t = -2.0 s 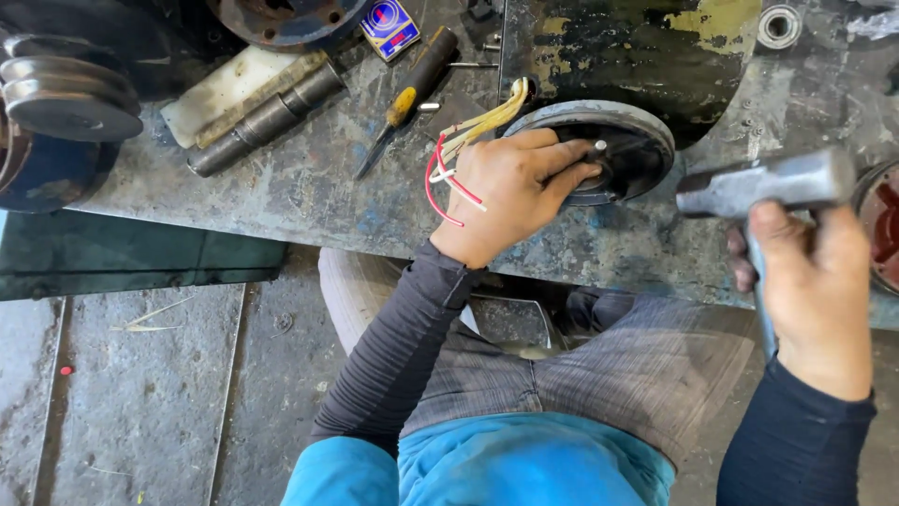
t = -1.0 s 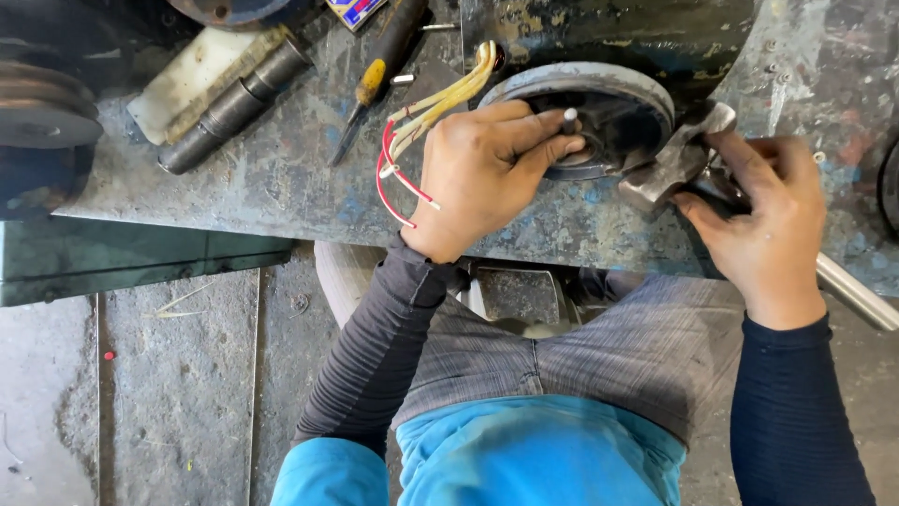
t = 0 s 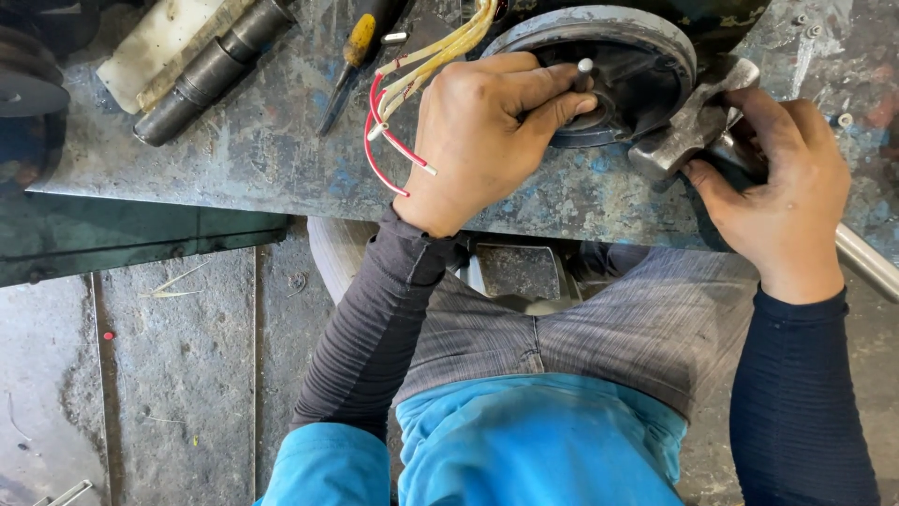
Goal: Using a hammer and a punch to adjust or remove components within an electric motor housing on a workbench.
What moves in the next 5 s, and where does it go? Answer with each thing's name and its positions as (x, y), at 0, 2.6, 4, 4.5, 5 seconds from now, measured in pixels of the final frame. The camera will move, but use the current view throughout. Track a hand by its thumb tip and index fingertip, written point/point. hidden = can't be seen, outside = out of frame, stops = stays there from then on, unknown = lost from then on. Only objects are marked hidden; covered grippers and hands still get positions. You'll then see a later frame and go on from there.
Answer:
steel hammer with metal handle: (707, 129) outside (773, 116) (756, 122) (723, 147)
small metal punch: (584, 73) hidden (502, 131) (526, 101) (525, 112)
left hand: (591, 97)/(578, 74) (588, 100)/(585, 82) (512, 137)/(510, 121) (522, 119)/(515, 101) (523, 123)/(518, 103)
right hand: (702, 166)/(733, 102) (642, 10)/(793, 5) (745, 141)/(809, 80) (747, 150)/(791, 82) (705, 199)/(738, 106)

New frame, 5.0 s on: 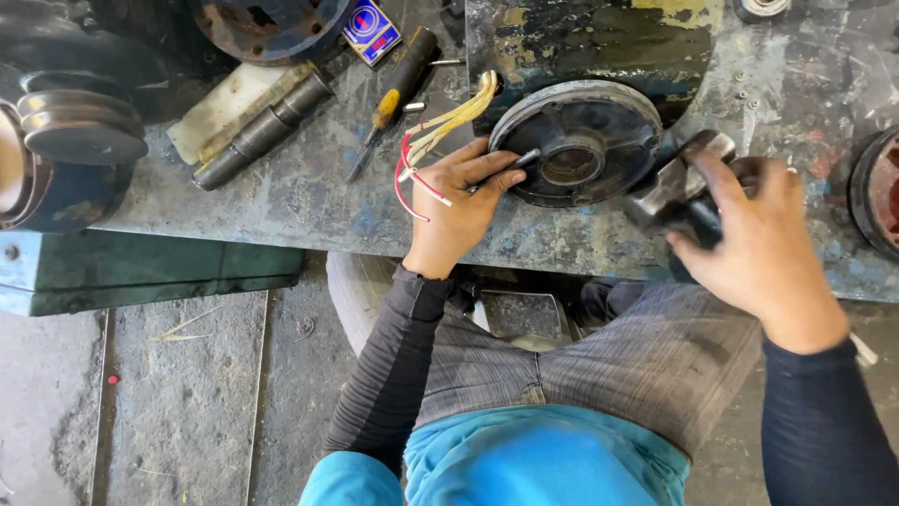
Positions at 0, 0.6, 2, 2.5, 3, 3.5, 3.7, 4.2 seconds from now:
steel hammer with metal handle: (684, 190) (765, 255) stops
small metal punch: (520, 162) (524, 165) (519, 165) (590, 133) (594, 133) (597, 130) (592, 124) (610, 131)
round black motor end cover: (576, 146) (575, 142) (586, 139) (590, 139) (590, 141) (603, 136) stops
left hand: (519, 170)/(515, 155) (517, 178)/(512, 161) (542, 171)/(535, 165) (596, 149)/(581, 128) (599, 151)/(583, 138) (589, 149)/(576, 143) (592, 145)/(568, 150) (602, 149)/(591, 142)
right hand: (678, 236)/(696, 158) (627, 173)/(667, 171) (636, 167)/(657, 173) (638, 170)/(654, 173) (640, 169)/(655, 174) (612, 146)/(626, 118) (598, 114)/(608, 111) (618, 117)/(628, 124)

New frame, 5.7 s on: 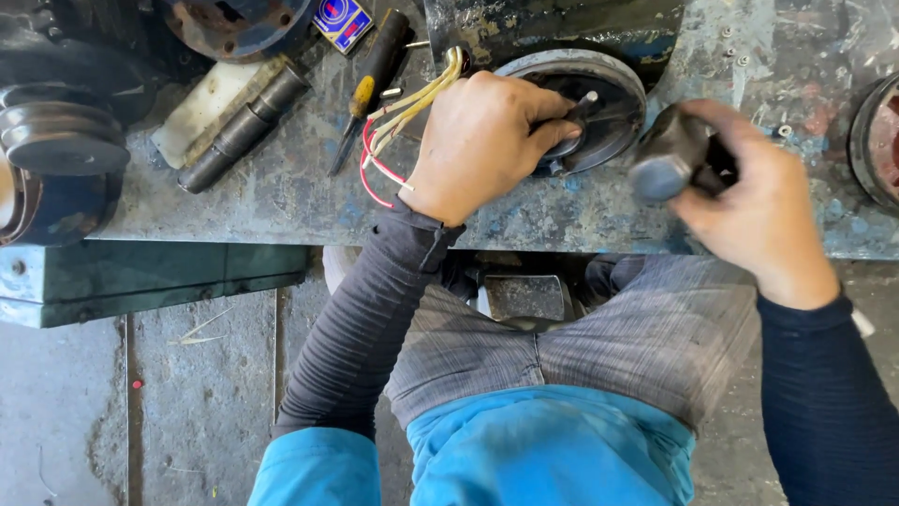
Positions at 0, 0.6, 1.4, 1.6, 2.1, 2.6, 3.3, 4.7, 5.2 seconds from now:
steel hammer with metal handle: (680, 155) (688, 44) (698, 55) (685, 50) (681, 51) (665, 42) (662, 31) (725, 160) (722, 160)
small metal punch: (584, 104) (574, 110) (577, 108) (574, 111) (574, 112) (571, 114) hidden (543, 117) (554, 109)
left hand: (573, 128)/(569, 117) (567, 131)/(564, 120) (565, 130)/(562, 116) (564, 131)/(560, 119) (564, 128)/(563, 118) (565, 131)/(563, 121) (561, 132)/(557, 123) (549, 136)/(540, 119) (555, 126)/(550, 109)
right hand: (668, 182)/(681, 112) (673, 56)/(702, 38) (704, 56)/(704, 80) (684, 60)/(693, 55) (689, 63)/(692, 43) (666, 50)/(678, 67) (665, 44)/(683, 60) (740, 151)/(732, 172) (743, 151)/(733, 169)

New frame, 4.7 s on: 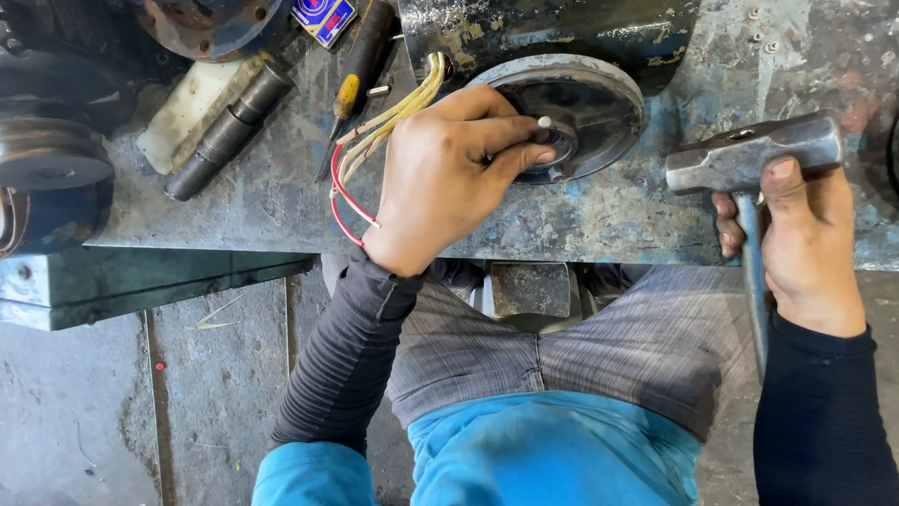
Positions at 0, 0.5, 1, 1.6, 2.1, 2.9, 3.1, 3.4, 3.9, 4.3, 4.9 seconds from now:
steel hammer with metal handle: (751, 169) (750, 168) (751, 167) (749, 165) (751, 163) (750, 165) (751, 165) (751, 166) (739, 111) (629, 33) (662, 33)
small metal punch: (544, 126) (556, 116) (560, 117) (555, 112) (560, 108) (562, 104) stops
left hand: (550, 147)/(540, 128) (557, 136)/(552, 115) (560, 138)/(547, 130) (554, 139)/(523, 142) (556, 138)/(526, 133) (556, 132)/(521, 140) (557, 133)/(531, 136) (559, 132)/(525, 137) (557, 131)/(522, 139) (558, 126)/(522, 130) (552, 126)/(531, 122)
right hand: (769, 157)/(759, 175) (773, 155)/(760, 172) (774, 152)/(764, 169) (775, 150)/(770, 171) (775, 151)/(766, 166) (774, 150)/(765, 164) (776, 147)/(762, 165) (774, 146)/(763, 178) (774, 129)/(710, 116) (634, 35)/(652, 16) (726, 5)/(698, 79)

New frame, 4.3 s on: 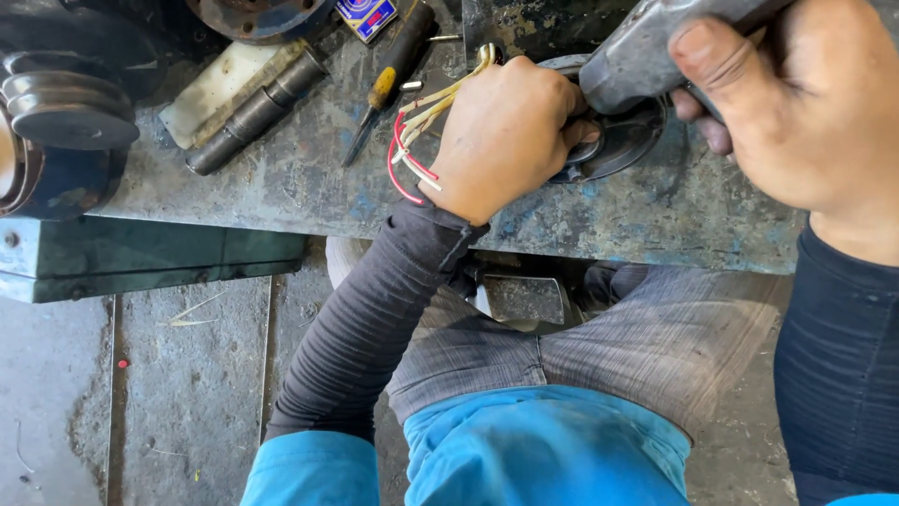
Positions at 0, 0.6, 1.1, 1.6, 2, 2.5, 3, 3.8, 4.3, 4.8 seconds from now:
steel hammer with metal handle: (674, 35) (698, 40) (755, 178) (762, 171) (763, 171) (764, 171) (763, 172) (763, 170) (762, 172) (754, 118)
small metal punch: (593, 103) (590, 101) (560, 74) (562, 116) (569, 111) (570, 106) (573, 105) stops
left hand: (586, 125)/(553, 127) (583, 124)/(562, 120) (583, 108)/(566, 100) (572, 134)/(546, 132) (574, 134)/(539, 138) (579, 130)/(546, 131) (580, 130)/(544, 132) (585, 126)/(552, 126) (585, 126)/(547, 135) (583, 126)/(563, 121)
right hand: (682, 34)/(693, 24) (761, 15)/(722, 86) (790, 160)/(741, 183) (788, 153)/(776, 179) (788, 153)/(776, 183) (788, 153)/(775, 180) (786, 152)/(775, 178) (789, 148)/(767, 182) (787, 150)/(769, 181) (779, 127)/(725, 137)

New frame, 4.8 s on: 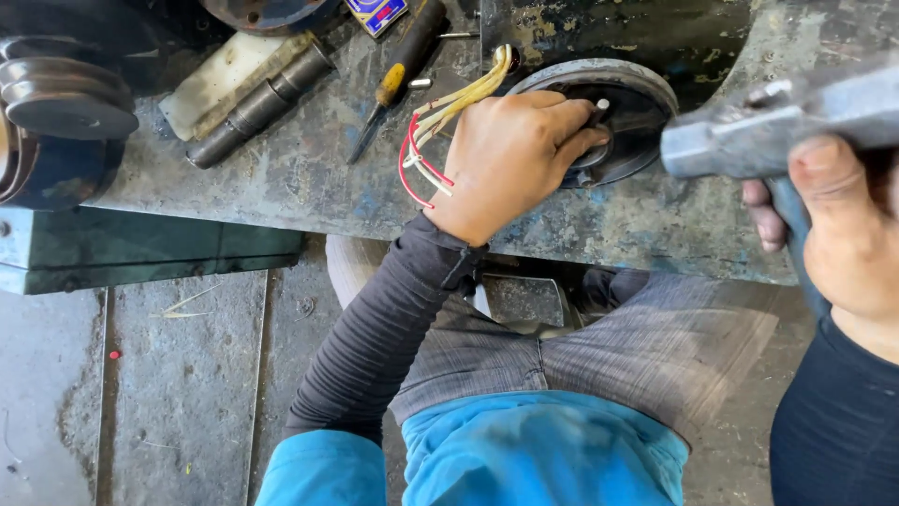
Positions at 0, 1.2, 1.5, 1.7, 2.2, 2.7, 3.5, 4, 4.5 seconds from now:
steel hammer with metal handle: (780, 129) (823, 124) (808, 209) (802, 201) stops
small metal punch: (598, 110) (584, 107) (573, 91) (575, 115) (590, 126) (592, 110) stops
left hand: (604, 131)/(582, 125) (594, 129)/(567, 131) (592, 113)/(558, 124) (591, 133)/(573, 126) (600, 141)/(578, 135) (605, 133)/(572, 138) (601, 132)/(560, 138) (599, 134)/(562, 141) (598, 134)/(554, 144)
right hand: (808, 140)/(747, 147) (881, 108)/(791, 109) (843, 192)/(787, 204) (836, 185)/(785, 204) (833, 183)/(788, 199) (834, 184)/(790, 195) (834, 183)/(790, 188) (836, 182)/(781, 192) (835, 183)/(785, 194)

